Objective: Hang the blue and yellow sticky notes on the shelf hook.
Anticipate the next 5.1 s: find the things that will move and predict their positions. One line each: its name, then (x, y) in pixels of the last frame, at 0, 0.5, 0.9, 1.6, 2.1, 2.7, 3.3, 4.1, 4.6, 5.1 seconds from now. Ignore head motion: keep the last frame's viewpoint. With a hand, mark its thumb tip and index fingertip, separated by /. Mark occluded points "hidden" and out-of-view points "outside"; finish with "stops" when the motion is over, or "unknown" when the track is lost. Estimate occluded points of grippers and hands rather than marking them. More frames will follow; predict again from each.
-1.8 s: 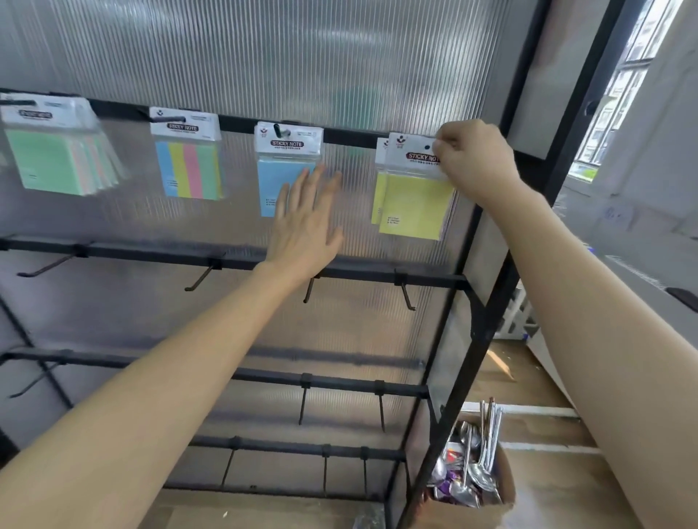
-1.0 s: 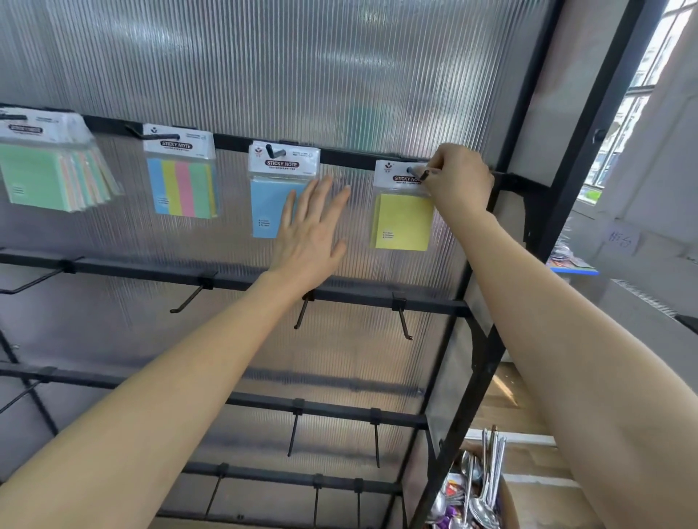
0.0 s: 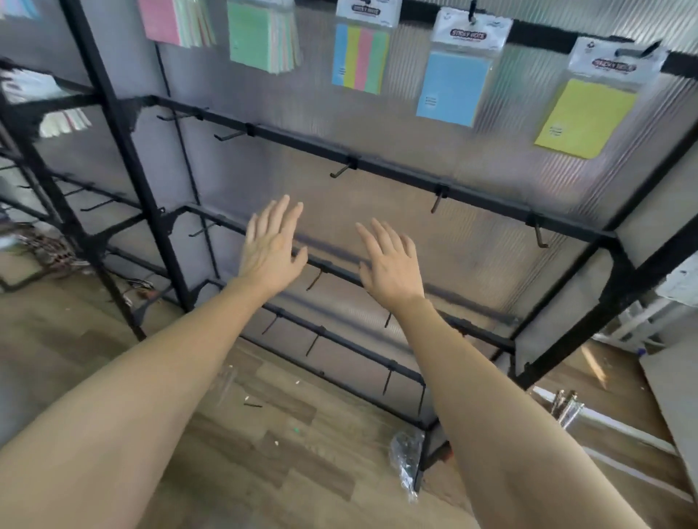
left hand: (302, 243)/(297, 199) (97, 321)/(82, 277) (30, 331)/(9, 291) outside outside outside outside outside outside outside
right hand: (362, 258)/(360, 220) (163, 320)/(157, 280) (76, 321)/(63, 283) (1, 259)/outside outside outside outside outside outside outside

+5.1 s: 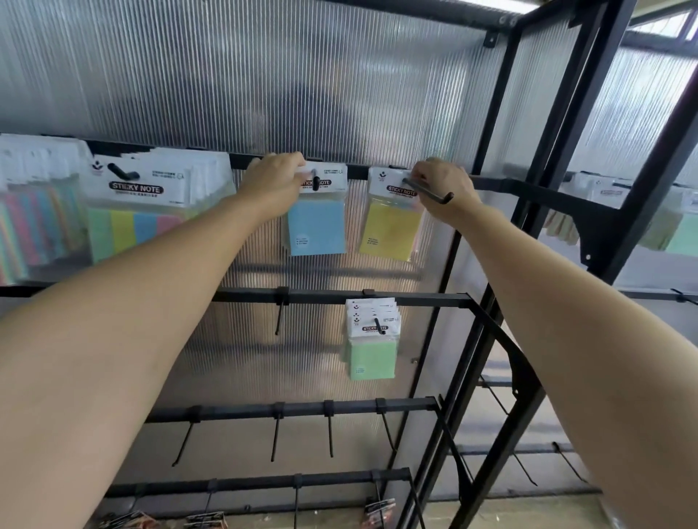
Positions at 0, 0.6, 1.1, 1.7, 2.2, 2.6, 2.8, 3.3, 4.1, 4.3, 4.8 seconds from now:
blue sticky note pack: (317, 212) (315, 219) (314, 238) (387, 313) (526, 390) outside outside outside outside outside outside
yellow sticky note pack: (393, 216) (418, 228) (438, 245) (492, 328) (611, 416) outside outside outside outside outside outside
left hand: (301, 170)/(302, 169) (305, 168)/(302, 175) (305, 174)/(303, 185) (380, 249)/(372, 258) (522, 339)/(513, 348) (691, 361)/(680, 370) outside outside outside outside outside
right hand: (412, 176)/(414, 182) (440, 187)/(432, 194) (475, 192)/(461, 196) (540, 297)/(523, 300) (691, 399)/(672, 397) outside outside outside outside outside outside

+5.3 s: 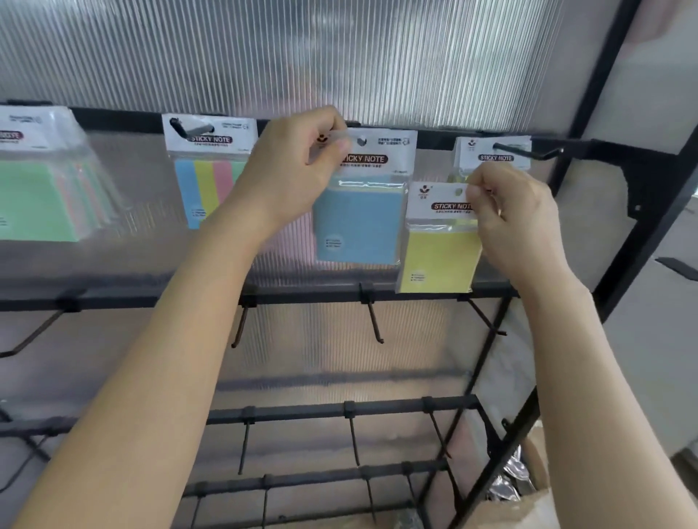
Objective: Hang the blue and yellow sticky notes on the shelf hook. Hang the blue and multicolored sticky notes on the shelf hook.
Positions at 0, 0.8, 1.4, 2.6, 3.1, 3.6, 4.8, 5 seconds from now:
blue sticky note pack: (362, 200) (364, 203) (358, 190) (365, 186) (365, 186) (365, 186) hidden hidden
yellow sticky note pack: (442, 240) (442, 245) (458, 240) (531, 204) (490, 194) (506, 193) hidden hidden
left hand: (347, 141)/(340, 158) (349, 139)/(349, 155) (342, 136)/(321, 115) (424, 241)/(404, 189) (417, 225)/(397, 173) (390, 291)/(369, 240) outside outside
right hand: (476, 187)/(470, 196) (468, 194)/(464, 202) (482, 188)/(477, 197) (569, 141)/(547, 157) (514, 141)/(519, 136) (499, 257)/(508, 214) outside outside

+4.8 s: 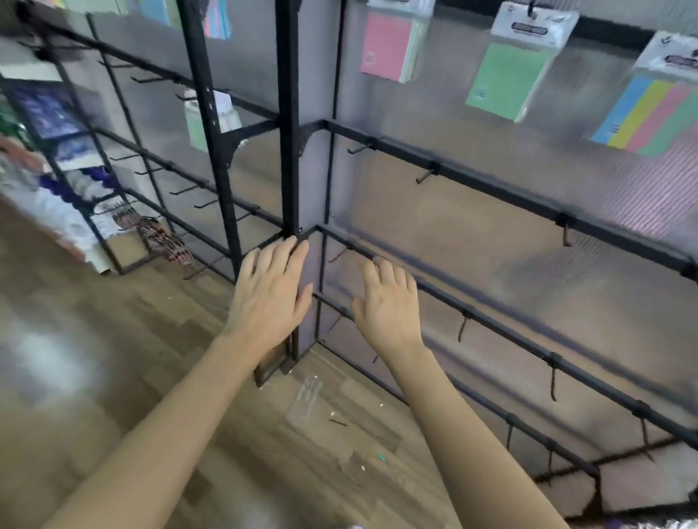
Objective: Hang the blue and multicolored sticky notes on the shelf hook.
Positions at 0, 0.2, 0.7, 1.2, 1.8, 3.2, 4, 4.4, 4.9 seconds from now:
blue sticky note pack: (159, 11) (159, 11) (159, 11) (159, 11) (159, 11) outside outside outside (116, 56)
multicolored striped sticky note pack: (217, 17) (217, 17) (217, 17) (217, 17) (217, 17) (229, 12) (174, 6) outside (154, 87)
left hand: (306, 281)/(296, 247) (240, 272)/(229, 238) (125, 223)/(107, 195) (105, 178)/(94, 155) (88, 81)/(86, 51) outside outside outside outside
right hand: (362, 304)/(365, 268) (294, 280)/(295, 248) (159, 206)/(157, 185) (146, 184)/(148, 157) (135, 100)/(145, 71) outside outside outside (109, 22)/(115, 23)

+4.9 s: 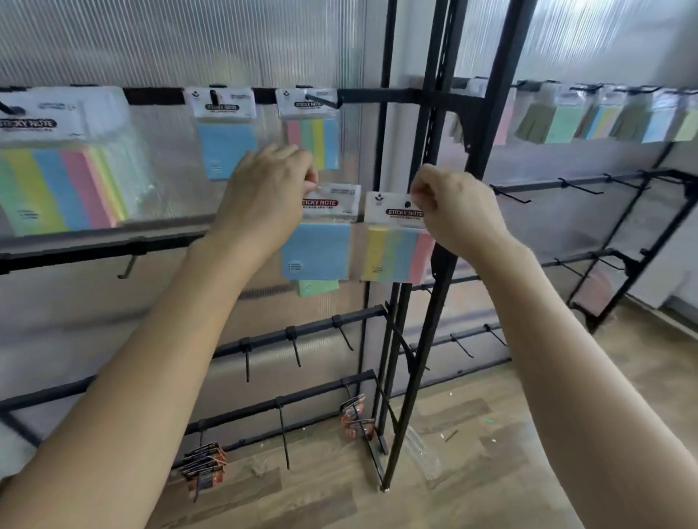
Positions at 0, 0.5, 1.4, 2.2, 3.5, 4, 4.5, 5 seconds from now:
blue sticky note pack: (321, 235) (456, 264) (580, 207) (586, 153) (585, 148) (580, 156) (608, 176) (637, 154)
multicolored striped sticky note pack: (397, 240) (514, 270) (649, 218) (647, 137) (605, 114) stops
left hand: (311, 169)/(309, 173) (475, 210)/(474, 214) (609, 164)/(606, 168) (618, 113)/(615, 116) (623, 107)/(618, 111) (616, 116)/(612, 120) (647, 137)/(642, 140) (681, 115)/(676, 118)
right hand: (429, 191)/(418, 190) (549, 232)/(536, 231) (681, 188)/(669, 186) (671, 105)/(661, 108) (624, 86)/(619, 88) (628, 96)/(630, 83) (658, 151)/(653, 136) (688, 144)/(687, 128)

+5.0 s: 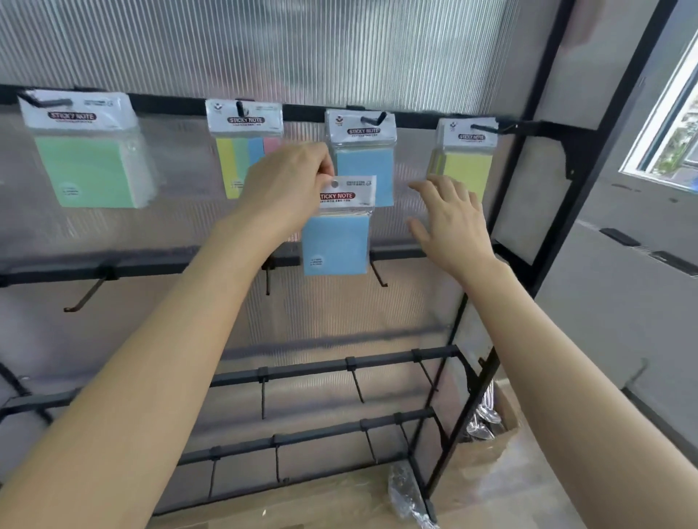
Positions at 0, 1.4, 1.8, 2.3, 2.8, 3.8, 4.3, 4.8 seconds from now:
blue sticky note pack: (338, 227) (354, 164) (355, 163) (358, 169) (358, 169) hidden hidden hidden
left hand: (326, 165)/(326, 169) (353, 104)/(355, 104) (347, 134)/(339, 102) (243, 266)/(230, 230) outside outside outside outside
right hand: (413, 218)/(416, 186) (430, 175)/(427, 143) (422, 197)/(417, 166) (313, 267)/(301, 237) (18, 432)/outside outside outside outside

